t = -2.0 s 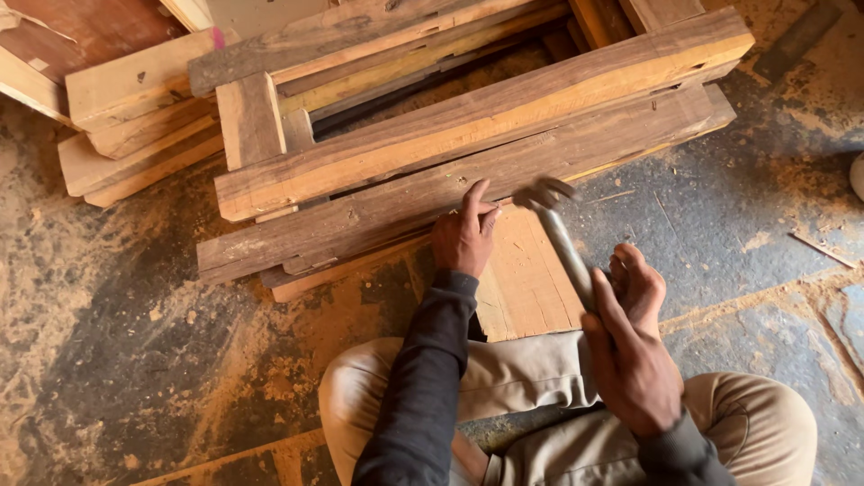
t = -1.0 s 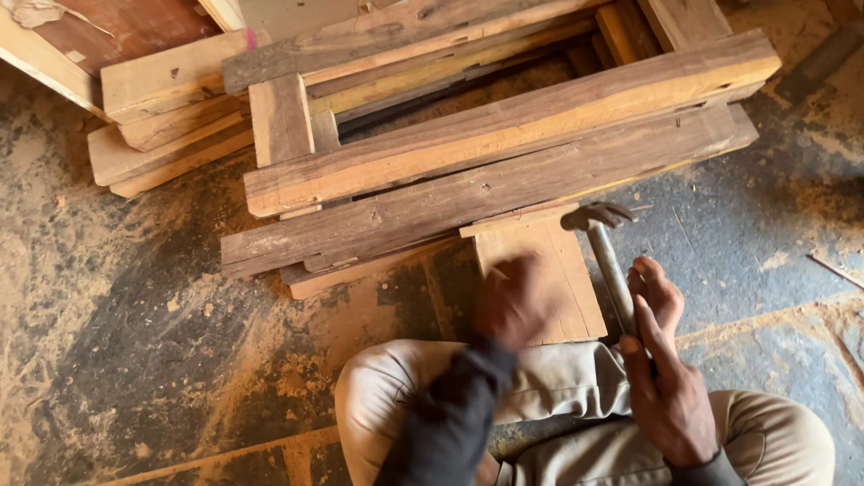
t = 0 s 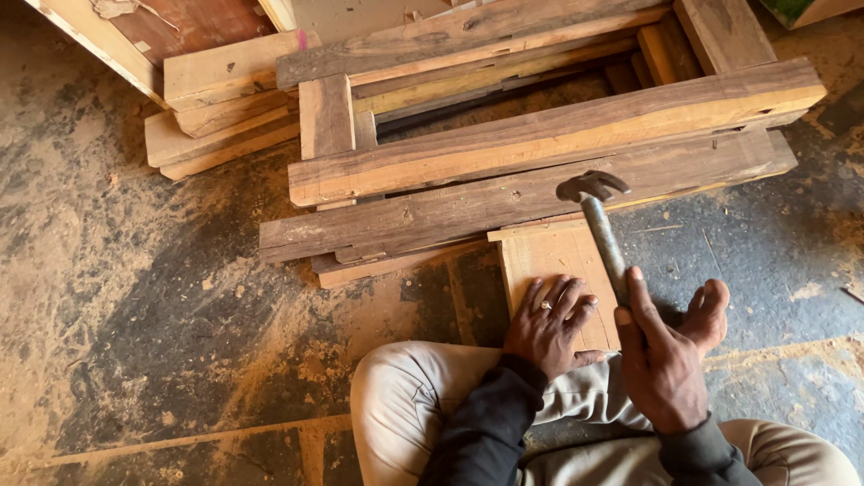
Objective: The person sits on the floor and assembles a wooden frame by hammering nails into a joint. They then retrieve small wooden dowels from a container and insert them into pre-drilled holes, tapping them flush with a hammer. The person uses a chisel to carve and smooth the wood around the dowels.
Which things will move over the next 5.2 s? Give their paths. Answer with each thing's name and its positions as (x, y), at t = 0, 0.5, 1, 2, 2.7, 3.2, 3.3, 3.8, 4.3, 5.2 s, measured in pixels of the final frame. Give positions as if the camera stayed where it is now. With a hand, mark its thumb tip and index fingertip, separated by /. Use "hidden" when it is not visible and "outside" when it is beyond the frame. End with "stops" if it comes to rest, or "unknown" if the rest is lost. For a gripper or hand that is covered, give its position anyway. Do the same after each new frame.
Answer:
claw hammer: (606, 243) (653, 217) (679, 220) (690, 236) (664, 239) (710, 251) (622, 253) (836, 370) outside outside
left hand: (604, 360)/(588, 297) (604, 359)/(590, 297) (608, 361)/(590, 299) (613, 360)/(596, 300) (612, 357)/(598, 298) (612, 359)/(600, 301) (612, 358)/(601, 300) (616, 356)/(605, 299) (587, 361)/(596, 309) (700, 272)/(676, 279)
right hand: (624, 318)/(632, 281) (660, 319)/(678, 275) (679, 319)/(705, 274) (694, 335)/(717, 286) (662, 313)/(663, 272) (676, 320)/(697, 274) (652, 315)/(659, 271) (807, 466)/(835, 444) outside outside

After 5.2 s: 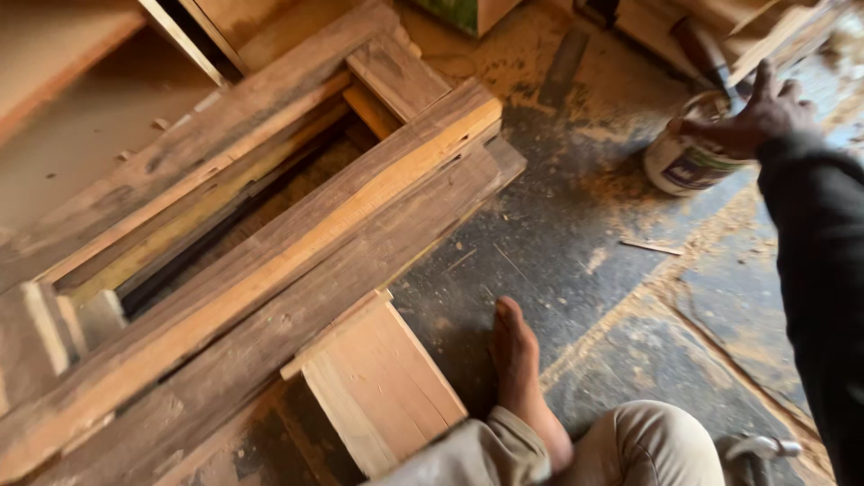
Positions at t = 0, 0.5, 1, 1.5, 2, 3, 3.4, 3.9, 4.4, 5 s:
wide chisel with wooden handle: (718, 74) (666, 156) (638, 229) (827, 223) (821, 407) (481, 406) (488, 328) (483, 326) (477, 448) (475, 419)
white plastic tub with purple label: (695, 149) (666, 242) (665, 315) (710, 362) (710, 362) (699, 261) (605, 245) (591, 252) (582, 235) (586, 229)
bunch of small wooden dowels: hidden hidden hidden (728, 350) (712, 311) (692, 262) (631, 266) (633, 305) (627, 307) (618, 310)
left hand: (507, 288)/(503, 292) (578, 369)/(524, 308) (544, 353)/(535, 324) (669, 433)/(651, 391) outside (703, 319)/(633, 222) (593, 283)/(624, 237) (570, 277)/(623, 268) (564, 264)/(614, 256) (549, 251)/(617, 270)
right hand: (659, 136)/(744, 56) (645, 250)/(683, 175) (635, 254)/(655, 227) (854, 260)/(853, 245) (780, 364)/(748, 346) (460, 400)/(445, 366) (465, 405)/(456, 364) (471, 407)/(467, 371) (478, 406)/(461, 376) (476, 405)/(457, 385)

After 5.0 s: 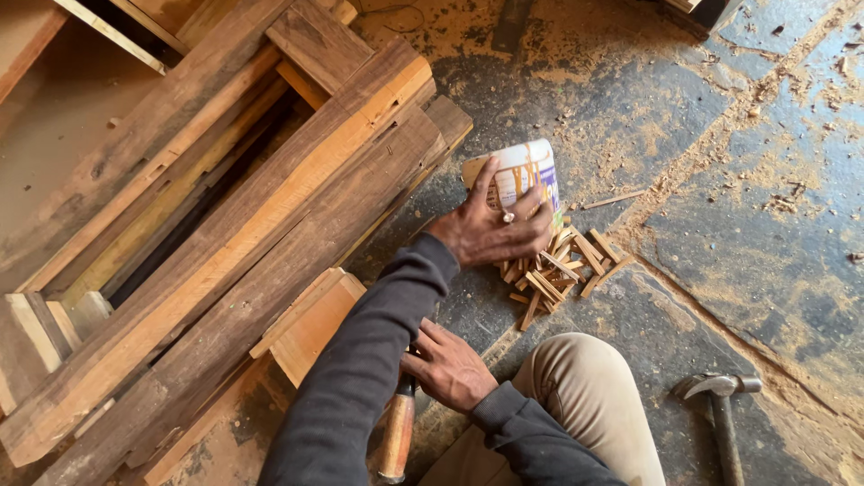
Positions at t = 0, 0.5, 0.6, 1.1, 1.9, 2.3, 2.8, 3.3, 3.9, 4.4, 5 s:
wide chisel with wooden handle: (408, 383) (408, 384) (409, 383) (410, 406) (409, 407) (419, 290) (412, 373) (408, 376) (402, 427) (406, 427) (420, 407)
white plastic tub with purple label: (517, 189) (532, 167) (537, 175) (549, 185) (520, 157) stops
single pale wooden dowel: hidden hidden hidden hidden hidden hidden (374, 334) (330, 336) (338, 323) (321, 325) (321, 315)
left hand: (488, 214)/(549, 229) (500, 191)/(563, 192) (506, 194)/(567, 192) (521, 211)/(535, 137) (487, 232)/(491, 221) (510, 229)/(507, 225) (368, 280)/(355, 266) (323, 365)/(301, 344) (348, 345)/(335, 337) (336, 343)/(317, 329) (335, 349)/(324, 319)
right hand: (415, 370)/(392, 353) (413, 367)/(389, 344) (416, 367)/(389, 344) (411, 369)/(392, 341) (405, 364)/(400, 332) (406, 361)/(403, 323) (415, 370)/(393, 352) (407, 366)/(385, 357) (414, 416)/(379, 419) (416, 422)/(384, 417) (425, 466)/(434, 413)

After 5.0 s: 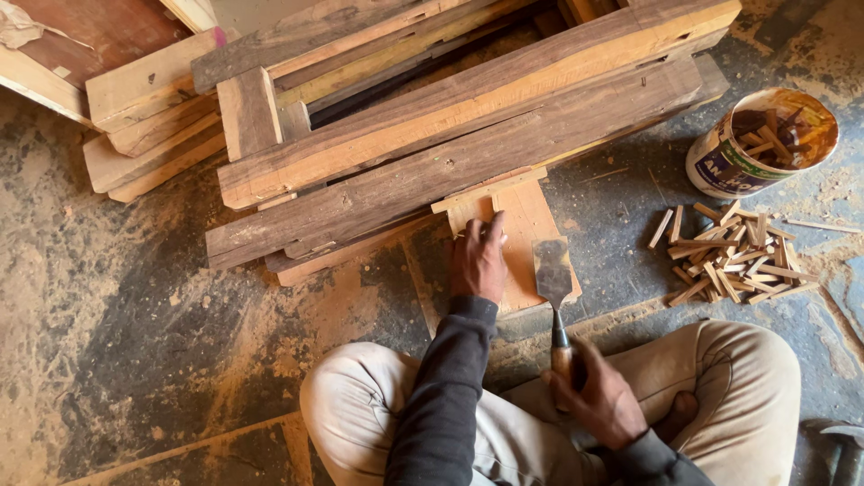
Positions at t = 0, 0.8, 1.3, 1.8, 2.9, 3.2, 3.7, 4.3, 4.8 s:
wide chisel with wooden handle: (558, 324) (568, 301) (571, 302) (588, 298) (585, 297) (586, 297) (583, 299) (566, 306) (557, 303)
left hand: (489, 244)/(498, 212) (505, 242)/(495, 211) (484, 243)/(502, 214) (482, 240)/(500, 233) (503, 234)/(499, 209) (507, 235)/(503, 210) (505, 237)/(502, 222) (504, 244)/(497, 221) (500, 248)/(497, 216)
right hand: (546, 373)/(566, 335) (587, 352)/(594, 312) (591, 348)/(600, 311) (605, 346)/(613, 311) (604, 346)/(611, 312) (605, 346)/(612, 313) (604, 347)/(610, 314) (591, 355)/(595, 318) (581, 354)/(578, 312)

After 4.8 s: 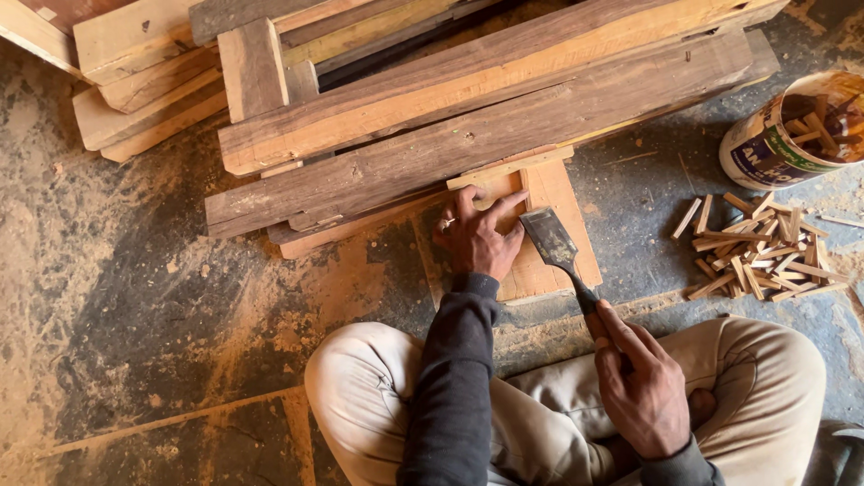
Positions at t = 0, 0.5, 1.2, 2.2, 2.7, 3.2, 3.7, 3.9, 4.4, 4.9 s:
wide chisel with wooden handle: (582, 290) (576, 287) (559, 267) (561, 251) (564, 258) (589, 248) (629, 267) stops
left hand: (519, 228)/(519, 195) (521, 221)/(462, 200) (523, 219)/(463, 200) (525, 216)/(464, 197) (524, 215)/(462, 196) (525, 215)/(463, 199) (526, 218)/(525, 190) (526, 219)/(532, 203) (521, 212)/(526, 191) (507, 214)/(515, 201)
right hand: (605, 345)/(604, 301) (591, 329)/(592, 297) (569, 307)/(575, 279) (574, 289)/(580, 263) (566, 284)/(574, 258) (615, 280)/(605, 256) (645, 305)/(639, 279) stops

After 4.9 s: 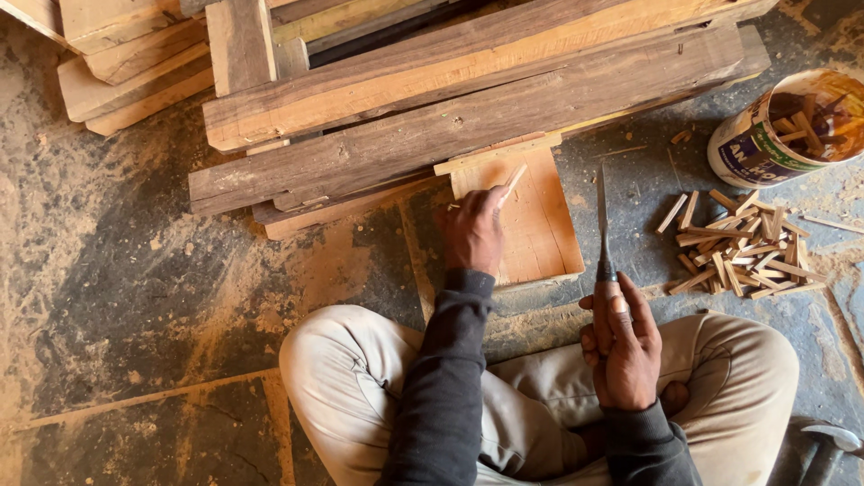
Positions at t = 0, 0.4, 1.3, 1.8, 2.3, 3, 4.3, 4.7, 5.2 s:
wide chisel with wooden handle: (605, 262) (606, 263) (604, 265) (605, 264) (602, 268) (565, 278) stops
left hand: (493, 203)/(502, 189) (481, 207)/(495, 193) (482, 206)/(489, 185) (505, 209)/(512, 183) (513, 211)/(512, 184) (511, 222)/(507, 182) (512, 220)/(511, 179) (509, 222)/(509, 183) (513, 215)/(477, 174)
right hand: (621, 298)/(616, 272) (622, 299)/(618, 273) (620, 302)/(618, 274) (619, 301)/(617, 273) (606, 313)/(624, 281) (574, 323)/(580, 290) (574, 321)/(578, 288) stops

